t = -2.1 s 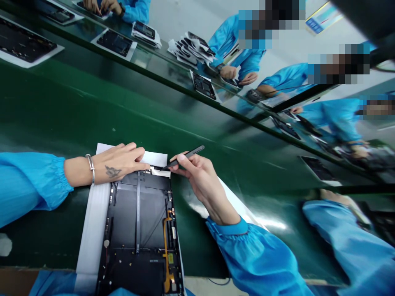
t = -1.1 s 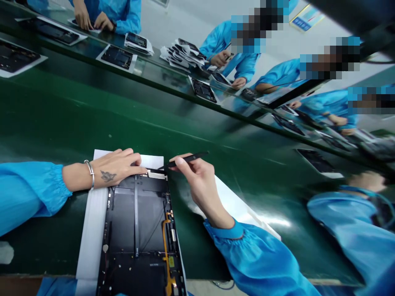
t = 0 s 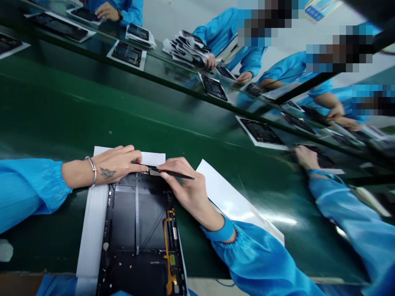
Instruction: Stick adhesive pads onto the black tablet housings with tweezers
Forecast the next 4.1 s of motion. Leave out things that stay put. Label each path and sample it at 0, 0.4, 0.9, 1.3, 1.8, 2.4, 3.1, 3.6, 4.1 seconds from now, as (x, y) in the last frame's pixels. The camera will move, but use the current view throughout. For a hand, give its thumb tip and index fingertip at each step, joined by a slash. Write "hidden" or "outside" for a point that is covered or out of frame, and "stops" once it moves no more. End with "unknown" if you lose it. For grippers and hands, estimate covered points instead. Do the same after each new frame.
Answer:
black tweezers: (173, 173) (188, 165) (191, 184) (183, 202) (183, 195) (211, 169) (156, 170) (158, 172) (173, 184)
left hand: (133, 167)/(145, 171) (133, 168)/(143, 172) (135, 166)/(147, 172) (137, 168)/(148, 173) (137, 168)/(147, 173) (144, 170)/(157, 172) (133, 170)/(144, 173) (131, 169)/(144, 175) (132, 169)/(142, 175)
right hand: (162, 172)/(154, 171) (174, 164)/(168, 168) (177, 182)/(170, 178) (170, 194)/(159, 186) (171, 191)/(161, 184) (196, 167)/(188, 167) (154, 171)/(149, 174) (162, 171)/(159, 174) (176, 183)/(159, 179)

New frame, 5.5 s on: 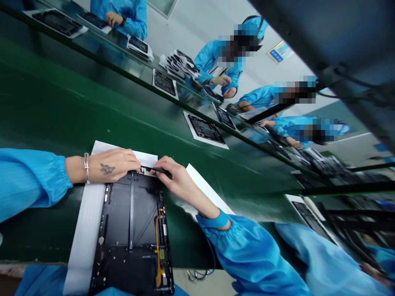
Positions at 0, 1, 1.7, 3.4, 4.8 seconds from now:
black tweezers: (158, 170) (203, 173) (207, 169) (312, 246) (385, 277)
black tablet housing on white sheet: (133, 232) (132, 221) (90, 63) hidden (41, 40)
black tablet housing on white sheet: (206, 129) (206, 129) (206, 129) hidden (112, 227)
small white adhesive pad: (148, 173) (142, 164) hidden hidden hidden
left hand: (128, 169)/(137, 176) (115, 154)/(115, 154) (80, 49)/(79, 41) unknown
right hand: (158, 173)/(152, 176) (191, 172)/(185, 172) (200, 164)/(188, 165) (314, 240)/(283, 230) (359, 257)/(325, 247)

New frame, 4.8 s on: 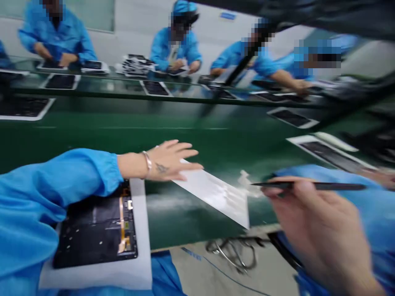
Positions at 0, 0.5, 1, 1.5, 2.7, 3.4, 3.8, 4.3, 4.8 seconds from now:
black tweezers: (309, 186) (127, 148) (129, 151) stops
black tablet housing on white sheet: (96, 226) (103, 221) (98, 216) stops
small white adhesive pad: (248, 184) (122, 166) (127, 171) stops
left hand: (180, 180)/(190, 172) (109, 171)/(112, 170) (112, 170)/(114, 173) (112, 169)/(115, 172) (112, 169)/(114, 173) (112, 169)/(115, 173) (112, 169)/(114, 173) (110, 170)/(116, 172) (107, 170)/(115, 172)
right hand: (283, 177)/(268, 179) (119, 146)/(126, 156) (121, 149)/(129, 160) (120, 150)/(129, 160) (119, 150)/(130, 162) (121, 150)/(131, 161) (120, 150)/(131, 162) (120, 150)/(128, 160) (121, 151)/(126, 158)

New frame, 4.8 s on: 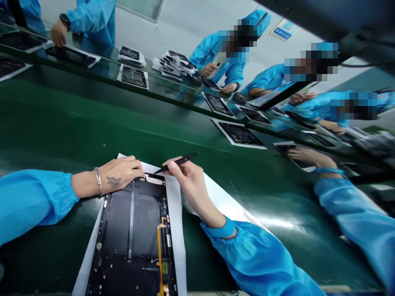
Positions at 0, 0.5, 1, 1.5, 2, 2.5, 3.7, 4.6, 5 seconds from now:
black tweezers: (175, 164) (164, 174) (165, 175) (187, 170) (187, 170) (185, 170) (186, 168) (171, 171) (171, 172)
left hand: (136, 175)/(142, 178) (137, 175)/(140, 179) (137, 175)/(140, 179) (135, 175)/(143, 178) (136, 175)/(143, 178) (138, 176)/(147, 178) (137, 177)/(151, 178) (128, 172)/(142, 177) (128, 173)/(142, 178)
right hand: (165, 162)/(162, 168) (154, 174)/(149, 177) (155, 175)/(149, 177) (180, 167)/(175, 173) (177, 167)/(172, 173) (175, 168)/(170, 174) (180, 165)/(174, 170) (162, 171)/(157, 176) (161, 173)/(156, 179)

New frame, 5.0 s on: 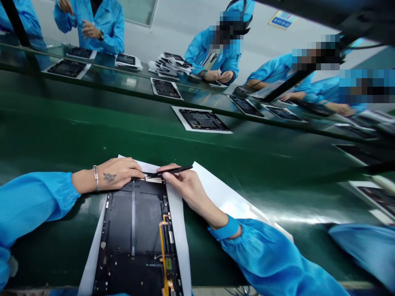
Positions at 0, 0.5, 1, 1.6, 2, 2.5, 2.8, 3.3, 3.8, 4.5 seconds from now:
black tweezers: (171, 171) (173, 172) (201, 170) (156, 176) (159, 177) (170, 187) (158, 184) (171, 168) (169, 161) (151, 172)
left hand: (130, 174)/(144, 178) (135, 176)/(145, 179) (135, 177)/(145, 179) (137, 178)/(140, 179) (137, 177)/(143, 179) (138, 178)/(143, 179) (137, 176)/(144, 180) (145, 177)/(146, 178) (161, 177)/(157, 185) (130, 166)/(135, 168)
right hand: (161, 172)/(157, 179) (164, 175)/(160, 177) (187, 172)/(181, 173) (153, 177)/(151, 181) (164, 179)/(162, 184) (171, 185)/(159, 188) (158, 181)/(149, 186) (162, 167)/(162, 172) (162, 163)/(165, 170) (154, 172)/(144, 174)

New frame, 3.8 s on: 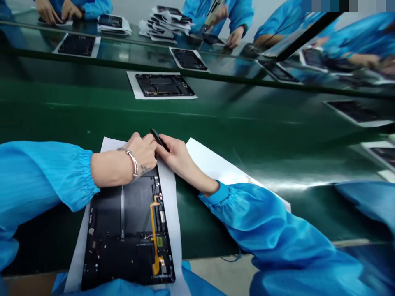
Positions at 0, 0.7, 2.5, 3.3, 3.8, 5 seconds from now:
black tweezers: (160, 141) (141, 154) (154, 131) outside (322, 205) outside
black tablet housing on white sheet: (164, 85) (164, 85) (118, 82) (114, 148) (134, 219) (134, 219)
left hand: (153, 158)/(149, 166) (119, 150)/(125, 152) (95, 79)/(88, 76) (121, 187)/(125, 162) (219, 236)/(263, 228) (248, 219)/(273, 214)
right hand: (152, 144)/(157, 150) (144, 154)/(134, 157) (148, 128)/(140, 129) (394, 110)/(324, 101) (325, 202)/(294, 195) (381, 209)/(350, 206)

